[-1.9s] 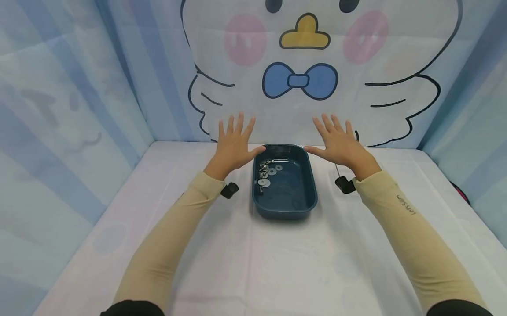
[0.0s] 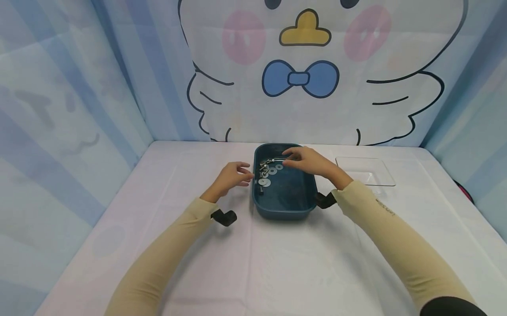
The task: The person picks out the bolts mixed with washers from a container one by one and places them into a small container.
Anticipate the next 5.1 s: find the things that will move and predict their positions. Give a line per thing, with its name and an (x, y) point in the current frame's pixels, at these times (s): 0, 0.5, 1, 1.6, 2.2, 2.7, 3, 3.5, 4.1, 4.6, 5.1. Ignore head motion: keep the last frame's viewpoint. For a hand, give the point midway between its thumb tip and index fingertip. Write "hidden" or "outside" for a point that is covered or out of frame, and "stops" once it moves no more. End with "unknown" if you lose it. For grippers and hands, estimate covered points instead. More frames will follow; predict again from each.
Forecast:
short silver bolt: (261, 190) (261, 190) (261, 190) (261, 190) (261, 190) hidden hidden hidden hidden hidden (260, 172)
left hand: (254, 170) (255, 171) (255, 173) (255, 175) (255, 179) stops
right hand: (284, 159) (280, 162) (272, 170) (267, 181) (265, 185) (262, 188) (261, 189) (259, 188) (260, 183) (261, 177) (262, 169)

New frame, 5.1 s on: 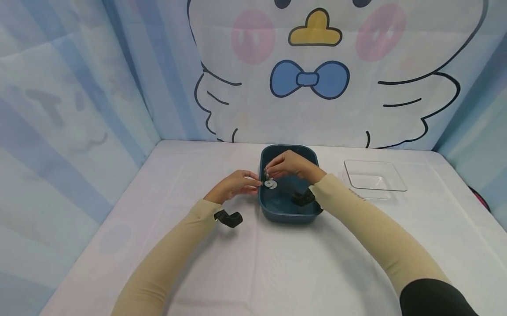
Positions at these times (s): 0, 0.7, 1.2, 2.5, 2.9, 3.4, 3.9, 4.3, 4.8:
short silver bolt: (267, 174) (276, 165) (295, 162) (353, 160) (369, 161) (375, 168) (369, 177) (367, 179) (359, 189)
right hand: (268, 170) (278, 161) (296, 161) (352, 159) (367, 160) (371, 167) (366, 175) stops

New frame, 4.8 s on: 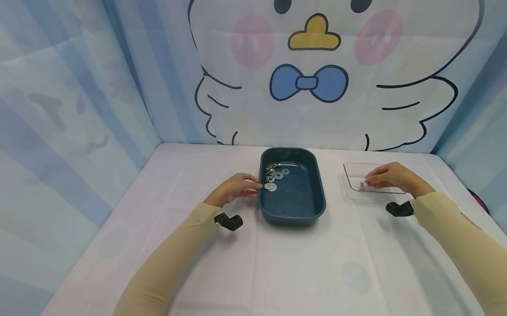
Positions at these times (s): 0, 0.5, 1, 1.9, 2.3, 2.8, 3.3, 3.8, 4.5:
right hand: (363, 180) (364, 177) (367, 162) (318, 152) (298, 158) (283, 164) (277, 167) (275, 169) (275, 173)

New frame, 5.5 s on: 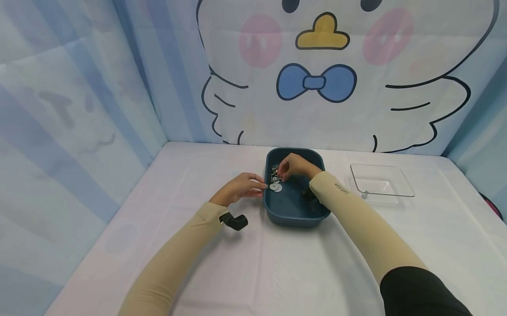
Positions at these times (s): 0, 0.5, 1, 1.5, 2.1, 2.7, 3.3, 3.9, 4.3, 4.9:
silver bolt: hidden hidden hidden (278, 175) (278, 169) (281, 162) (286, 156) (302, 152) (319, 152) (349, 150)
right hand: (282, 178) (281, 178) (281, 178) (282, 178) (284, 170) (284, 162) (290, 157) (306, 154) (325, 155) (351, 154)

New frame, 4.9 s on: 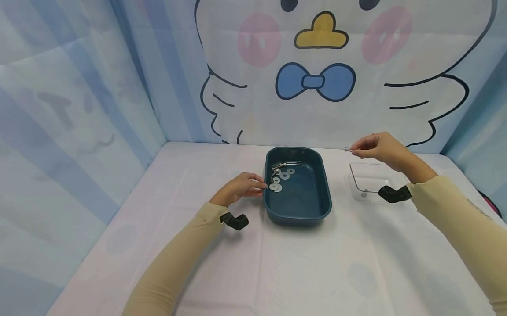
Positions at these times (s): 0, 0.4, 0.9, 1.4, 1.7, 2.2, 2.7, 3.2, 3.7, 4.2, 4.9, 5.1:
silver bolt: (349, 149) (364, 154) (378, 164) (387, 176) (391, 179) (377, 193) stops
right hand: (350, 153) (365, 159) (379, 168) (387, 174) (390, 176) (389, 174) (385, 169) (375, 163) (352, 158) (324, 160) (297, 167) (291, 169)

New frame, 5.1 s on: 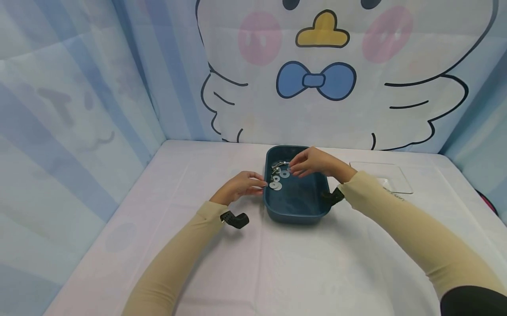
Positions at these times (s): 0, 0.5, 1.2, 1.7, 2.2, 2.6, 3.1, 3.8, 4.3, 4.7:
small silver bolt: hidden hidden hidden hidden hidden (270, 180) (271, 179) (274, 175) (275, 172) (281, 172)
right hand: (291, 168) (281, 172) (275, 175) (273, 176) (272, 176) (271, 174) (272, 174) (275, 169) (278, 168) (283, 169)

